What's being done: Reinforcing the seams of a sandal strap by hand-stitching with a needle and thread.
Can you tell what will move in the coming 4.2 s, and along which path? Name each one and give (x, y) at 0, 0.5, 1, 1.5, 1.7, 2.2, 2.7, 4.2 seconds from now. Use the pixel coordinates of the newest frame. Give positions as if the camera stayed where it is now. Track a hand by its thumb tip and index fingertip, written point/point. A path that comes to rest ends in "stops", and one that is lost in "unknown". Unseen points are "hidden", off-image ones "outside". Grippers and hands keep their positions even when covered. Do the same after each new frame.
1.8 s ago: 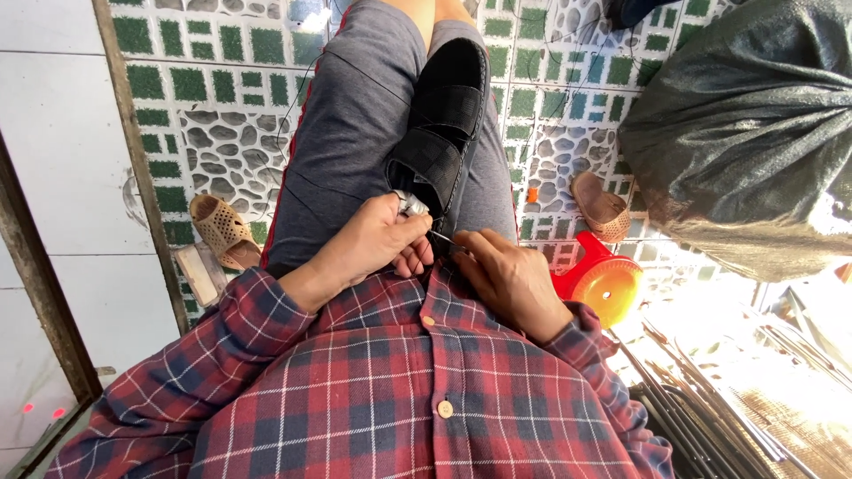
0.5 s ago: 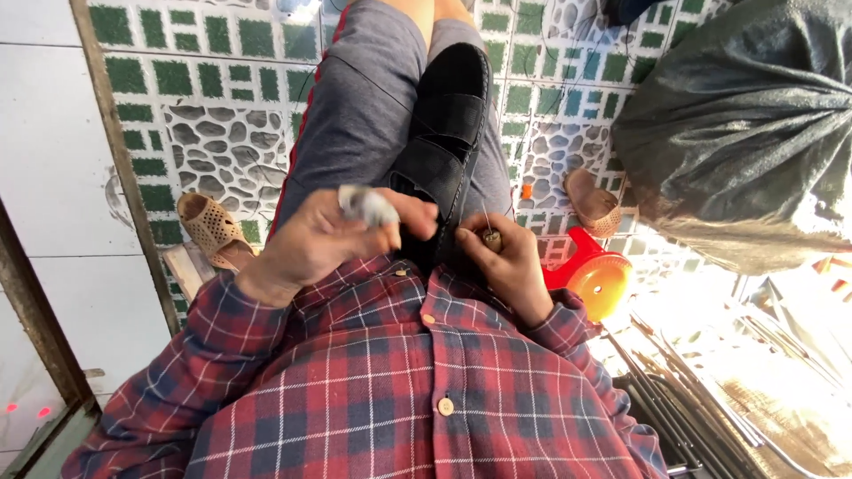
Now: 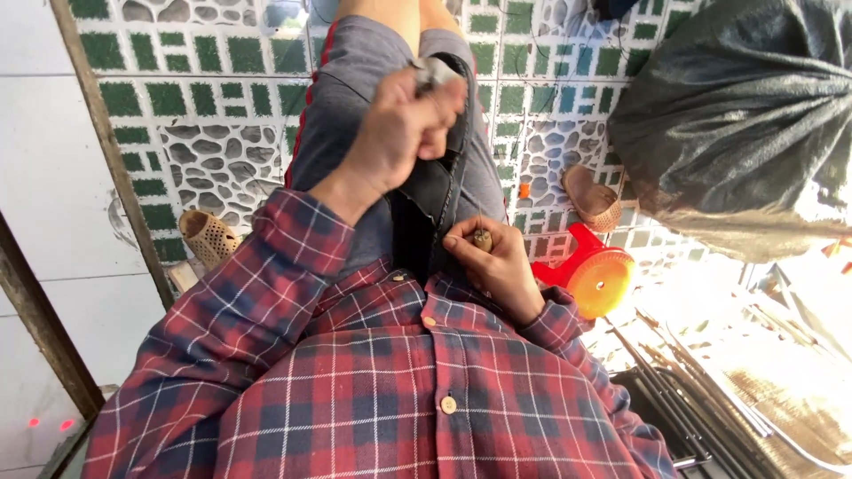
black two-strap sandal: (434, 180) (450, 131) (277, 95) (270, 131) (269, 133) (271, 138) (279, 146) (570, 32)
wooden-handled stitching awl: (482, 239) (534, 200) (462, 118) (449, 134) (449, 131) (454, 133) (481, 135) hidden
left hand: (461, 88)/(453, 104) (318, 44)/(316, 109) (119, 100)/(57, 40) (139, 149)/(90, 98) (149, 156)/(105, 106) (199, 186)/(135, 117) (182, 179)/(115, 84) (362, 308)/(400, 233)
right hand: (452, 243)/(453, 246) (492, 207)/(513, 164) (473, 48)/(444, 32) (443, 86)/(429, 63) (446, 84)/(434, 60) (449, 91)/(439, 68) (452, 145)/(438, 108) (609, 76)/(612, 67)

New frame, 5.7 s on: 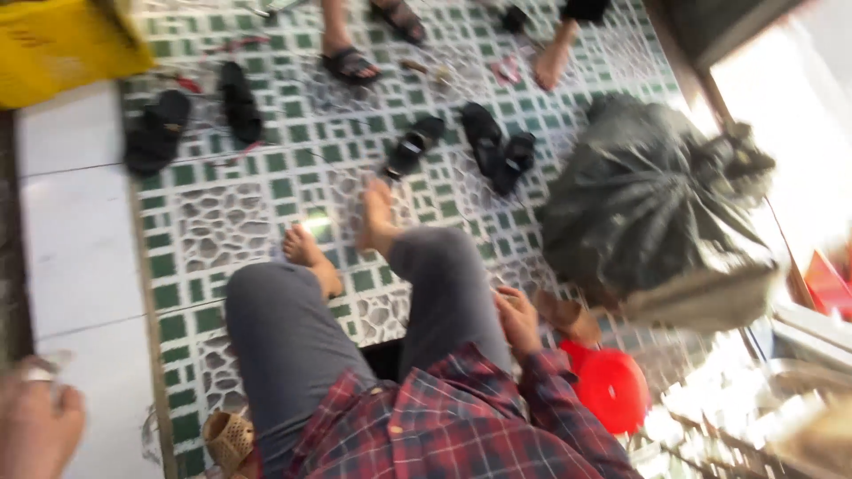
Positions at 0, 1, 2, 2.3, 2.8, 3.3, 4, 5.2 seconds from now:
black two-strap sandal: (514, 162) (514, 162) (514, 162) (514, 162) (492, 180) (478, 179) (465, 183) (465, 183)
black two-strap sandal: (240, 102) (240, 102) (240, 102) (240, 102) (240, 102) (240, 102) (240, 102) (269, 160)
wooden-handled stitching awl: hidden (426, 221) (488, 213) (497, 212) hidden hidden hidden (416, 333)
left hand: (68, 393)/(60, 387) (308, 356)/(312, 341) (267, 249)/(267, 263) (284, 221)/(289, 233) (298, 228)/(303, 235) (325, 214)/(332, 225) (305, 232)/(302, 241) (260, 165)/(257, 163)
right hand: (500, 301)/(500, 290) (404, 222)/(403, 207) (481, 217)/(487, 214) (485, 206)/(495, 204) (488, 213)/(486, 213) (463, 226)/(457, 221) (473, 253)/(476, 252) (405, 337)/(405, 342)

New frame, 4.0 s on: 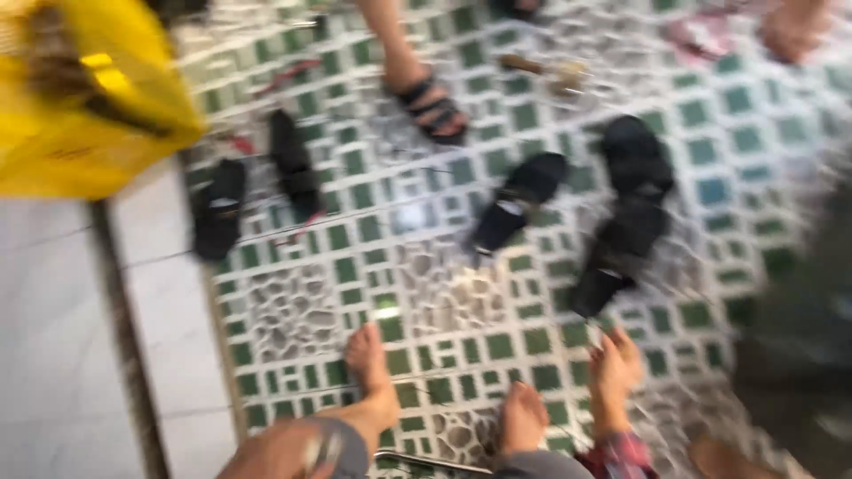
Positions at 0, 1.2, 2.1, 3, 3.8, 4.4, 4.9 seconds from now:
black two-strap sandal: (294, 165) (322, 222) (318, 265) (304, 241) stops
wooden-handled stitching awl: hidden (515, 412) (509, 391) hidden outside outside (591, 470)
left hand: (359, 349)/(361, 347) (307, 243)/(304, 238) (263, 269)/(274, 260) (315, 411)/(304, 414) outside outside outside/(340, 473)
right hand: (605, 339)/(611, 331) (500, 418)/(501, 420) (496, 396)/(495, 399) (524, 363)/(521, 358) outside outside (550, 444)/(550, 428)

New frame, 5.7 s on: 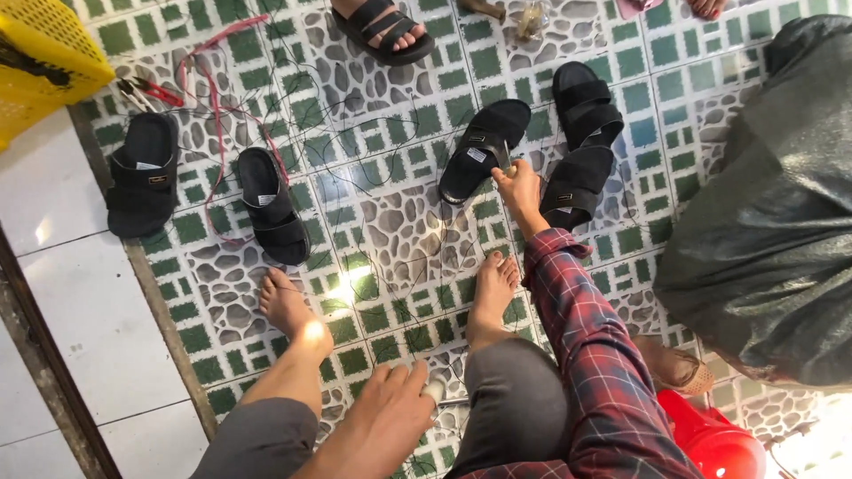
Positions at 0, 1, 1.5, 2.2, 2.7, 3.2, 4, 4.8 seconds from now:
black two-strap sandal: (483, 150) (443, 209) (471, 162) stops
black two-strap sandal: (575, 189) (575, 189) (575, 189) (584, 212) (537, 209) (521, 194) (539, 182) (539, 182)
wooden-handled stitching awl: (511, 172) (487, 230) hidden hidden hidden hidden hidden hidden
left hand: (425, 422)/(417, 412) (416, 414)/(418, 404) (420, 426)/(414, 407) (285, 277)/(285, 281) (291, 279)/(289, 283) (288, 279)/(285, 282) (285, 280)/(278, 283) (268, 292)/(256, 291)
right hand: (497, 173)/(513, 167) (487, 205)/(491, 200) (539, 212)/(547, 207) (605, 228)/(618, 229) (559, 222)/(562, 219) (538, 213)/(538, 211) (573, 203)/(587, 198) (482, 269)/(484, 264)

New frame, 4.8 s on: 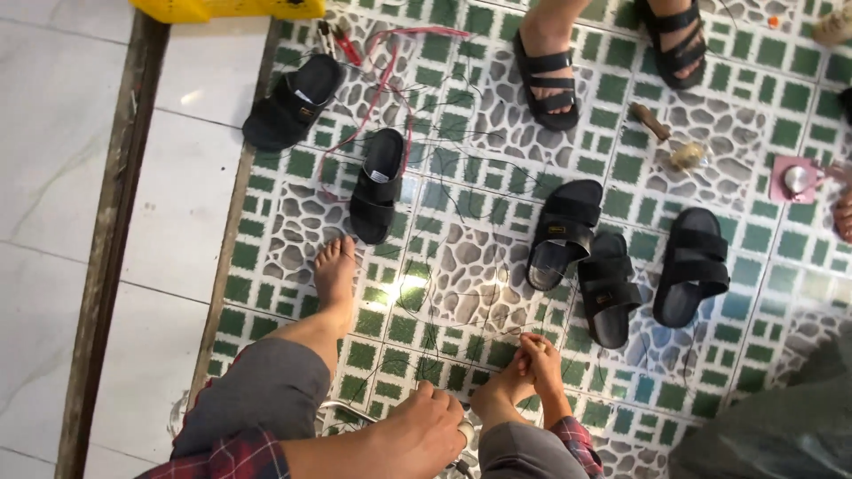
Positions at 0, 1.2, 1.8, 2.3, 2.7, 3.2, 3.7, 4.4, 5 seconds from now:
black two-strap sandal: (293, 102) (293, 102) (293, 102) (293, 102) (293, 102) (293, 102) (327, 153) (332, 409) outside
wooden-handled stitching awl: hidden (519, 307) (516, 301) (513, 295) stops
red thread snips: (346, 47) (346, 47) (346, 47) (346, 47) (351, 126) (349, 120) (346, 119) (425, 416) (505, 471)
left hand: (334, 245)/(324, 238) (391, 403)/(396, 391) (336, 249)/(336, 256) (332, 250)/(327, 266) (336, 251)/(332, 264) (337, 248)/(341, 259) (360, 261)/(354, 254) (302, 428)/(262, 324) (425, 477)/(429, 418)
right hand: (520, 337)/(522, 334) (518, 296)/(531, 277) (381, 107)/(375, 101) (370, 110)/(364, 97) (360, 137)/(361, 114) (343, 130)/(342, 129) (326, 127)/(332, 124) (408, 390)/(402, 373) (466, 441)/(474, 406)

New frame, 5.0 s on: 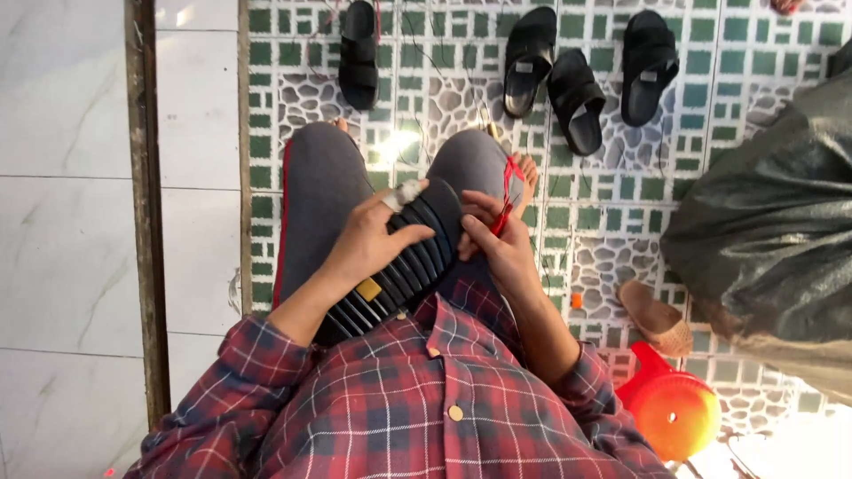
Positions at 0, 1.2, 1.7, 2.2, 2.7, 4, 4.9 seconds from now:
black two-strap sandal: (389, 263) (355, 248) (352, 247) (349, 249) stops
red thread snips: (501, 220) (399, 244) (389, 240) (389, 239) (400, 239) (397, 235) (395, 248)
left hand: (434, 238)/(426, 182) (417, 235)/(402, 244) (423, 239)/(405, 241) (421, 241)/(407, 239) (416, 233)/(403, 239) (422, 237)/(418, 248) (423, 239)/(419, 243)
right hand: (465, 218)/(467, 194) (438, 264)/(441, 235) (436, 255)/(440, 231) (437, 255)/(443, 228) (449, 254)/(444, 226) (446, 240)/(444, 229) (445, 241)/(438, 235)

